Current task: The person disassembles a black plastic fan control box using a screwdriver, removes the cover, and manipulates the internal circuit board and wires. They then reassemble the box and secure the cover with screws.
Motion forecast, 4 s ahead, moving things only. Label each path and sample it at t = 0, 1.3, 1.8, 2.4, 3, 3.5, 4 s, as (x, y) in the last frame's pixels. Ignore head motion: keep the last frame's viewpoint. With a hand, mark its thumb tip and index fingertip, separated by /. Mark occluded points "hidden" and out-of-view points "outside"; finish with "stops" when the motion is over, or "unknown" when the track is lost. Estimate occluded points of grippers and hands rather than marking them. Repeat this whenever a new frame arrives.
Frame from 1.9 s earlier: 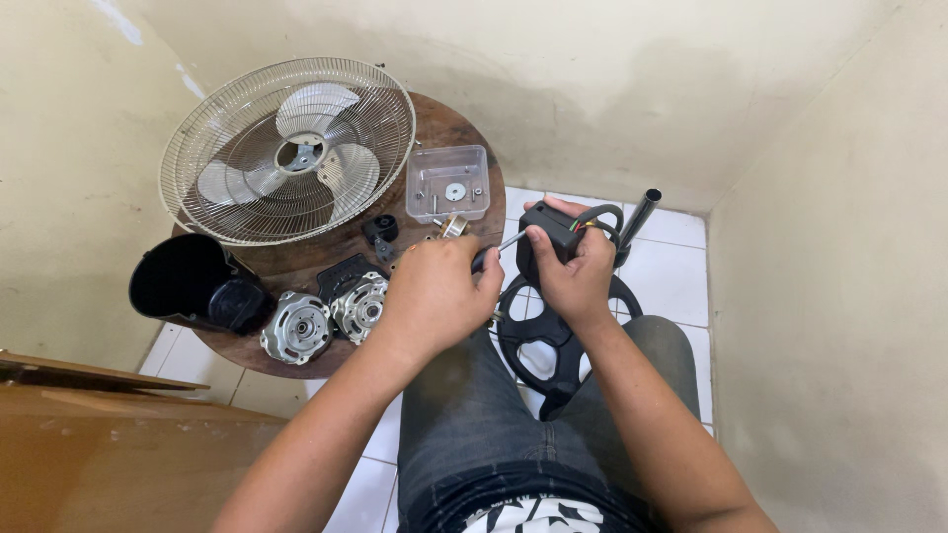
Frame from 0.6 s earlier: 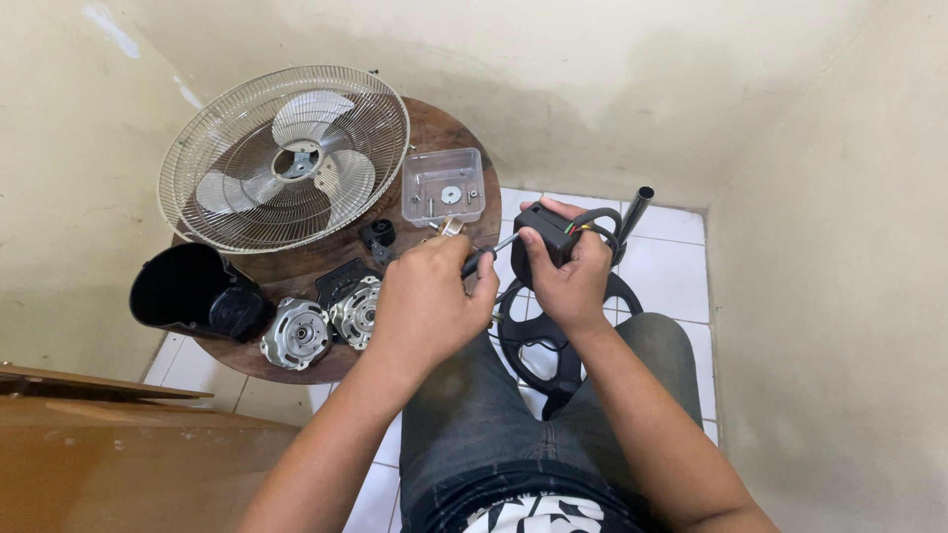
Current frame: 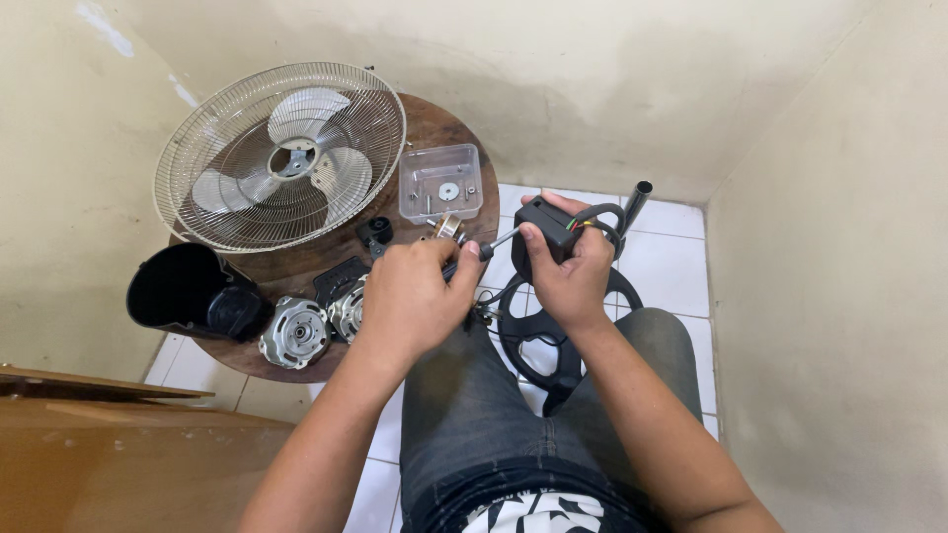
left hand: (477, 247)/(456, 268) (480, 253)/(458, 273) (500, 256)/(478, 251) (503, 264)/(490, 255) (504, 272)/(487, 257) (474, 263)/(499, 289) (469, 282)/(482, 246)
right hand: (525, 226)/(546, 194) (520, 230)/(538, 202) (531, 221)/(551, 192) (534, 219)/(553, 190) (529, 227)/(554, 196) (510, 247)/(535, 209) (509, 245)/(530, 211)

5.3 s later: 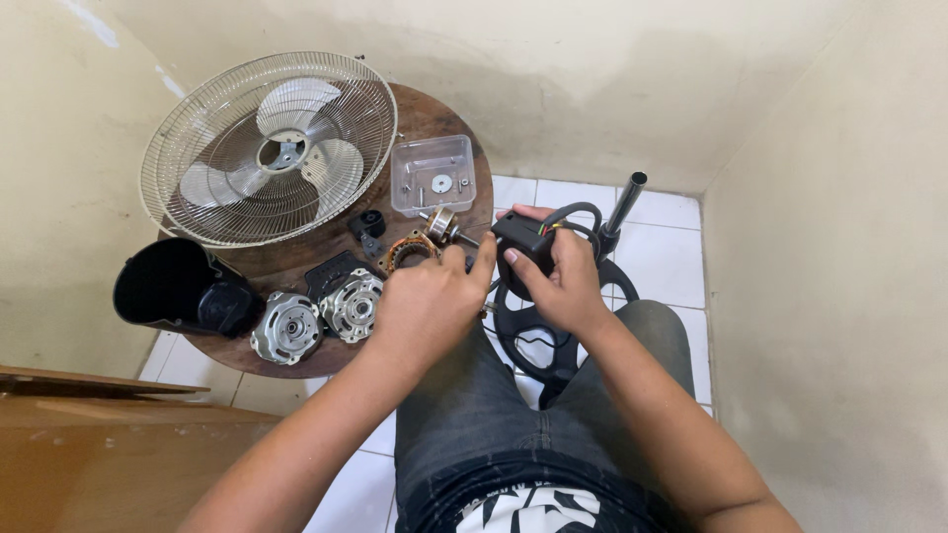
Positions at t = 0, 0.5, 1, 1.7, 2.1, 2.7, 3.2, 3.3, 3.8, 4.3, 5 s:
black plastic fan control box: (523, 246) (530, 242) (531, 234) (522, 258) (523, 281) (517, 270) (515, 265) (515, 265) (517, 270) (492, 287) (453, 263)
black-handled screwdriver: (472, 262) (474, 257) (475, 254) (491, 259) (484, 259) (476, 258) (470, 256) (469, 257) (448, 246) (445, 275) (425, 246)
left hand: (469, 276)/(488, 230) (474, 263)/(467, 243) (481, 263)/(472, 260) (492, 290)/(477, 257) (489, 293)/(476, 277) (474, 266)/(462, 269) (472, 272)/(457, 262) (469, 273)/(459, 254) (421, 271)/(432, 241) (476, 284)/(463, 262) (442, 252)/(448, 241)
right hand: (512, 252)/(518, 208) (520, 250)/(529, 204) (520, 243)/(531, 193) (537, 275)/(515, 212) (540, 281)/(500, 241) (533, 274)/(509, 225) (525, 266)/(512, 225) (527, 266)/(514, 227) (535, 259)/(510, 224) (492, 287)/(471, 236) (527, 224)/(520, 249)

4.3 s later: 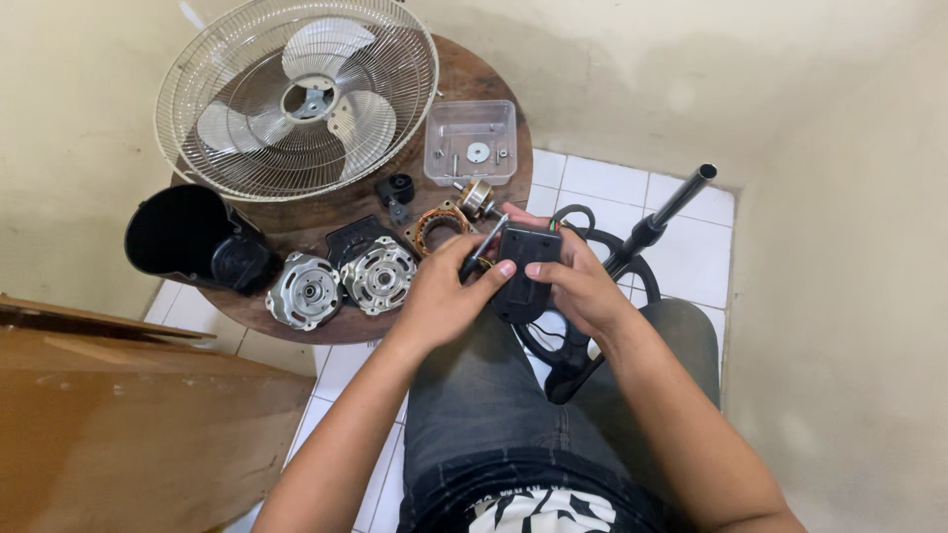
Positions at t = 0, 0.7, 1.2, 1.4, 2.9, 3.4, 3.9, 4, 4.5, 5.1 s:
black plastic fan control box: (526, 271) (481, 239) (475, 230) (475, 236) (467, 237) (469, 236) (474, 244) (475, 241) (512, 249) (583, 294)
black-handled screwdriver: (477, 253) (453, 217) (455, 211) (454, 215) (439, 224) (443, 223) (448, 230) (448, 227) (475, 235) (533, 280)
small silver screw: hidden hidden hidden hidden hidden hidden hidden hidden (547, 178) (630, 221)
left hand: (510, 266)/(496, 241) (470, 227)/(477, 215) (467, 227)/(453, 166) (468, 230)/(448, 172) (456, 226)/(430, 187) (461, 222)/(432, 187) (464, 230)/(437, 198) (465, 226)/(438, 192) (505, 236)/(490, 206) (575, 284)/(548, 240)
right hand: (527, 272)/(508, 214) (567, 207)/(554, 233) (525, 152)/(516, 139) (515, 168)/(503, 157) (482, 189)/(476, 188) (483, 189)/(479, 192) (486, 182)/(482, 184) (483, 178)/(479, 175) (551, 166)/(546, 157) (644, 217)/(633, 208)

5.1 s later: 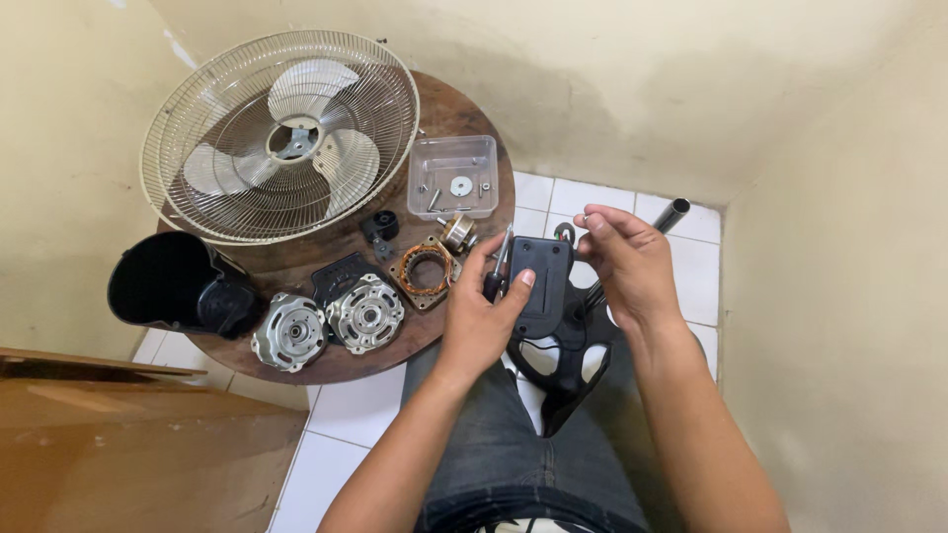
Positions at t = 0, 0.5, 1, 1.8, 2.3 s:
black plastic fan control box: (539, 284) (549, 269) (569, 266) (574, 248) (573, 249)
black-handled screwdriver: (496, 272) (513, 266) (525, 272) (572, 275) (577, 269)
small silver screw: (582, 221) (572, 257) (593, 240) (596, 246) (586, 249)
left hand: (531, 276)/(510, 236) (542, 263)/(519, 222) (544, 273)/(533, 235) (562, 290)/(587, 256) (558, 297)/(590, 252)
right hand: (594, 217)/(586, 209) (581, 257)/(569, 251) (601, 243)/(587, 237) (607, 247)/(598, 241) (600, 249)/(592, 242)

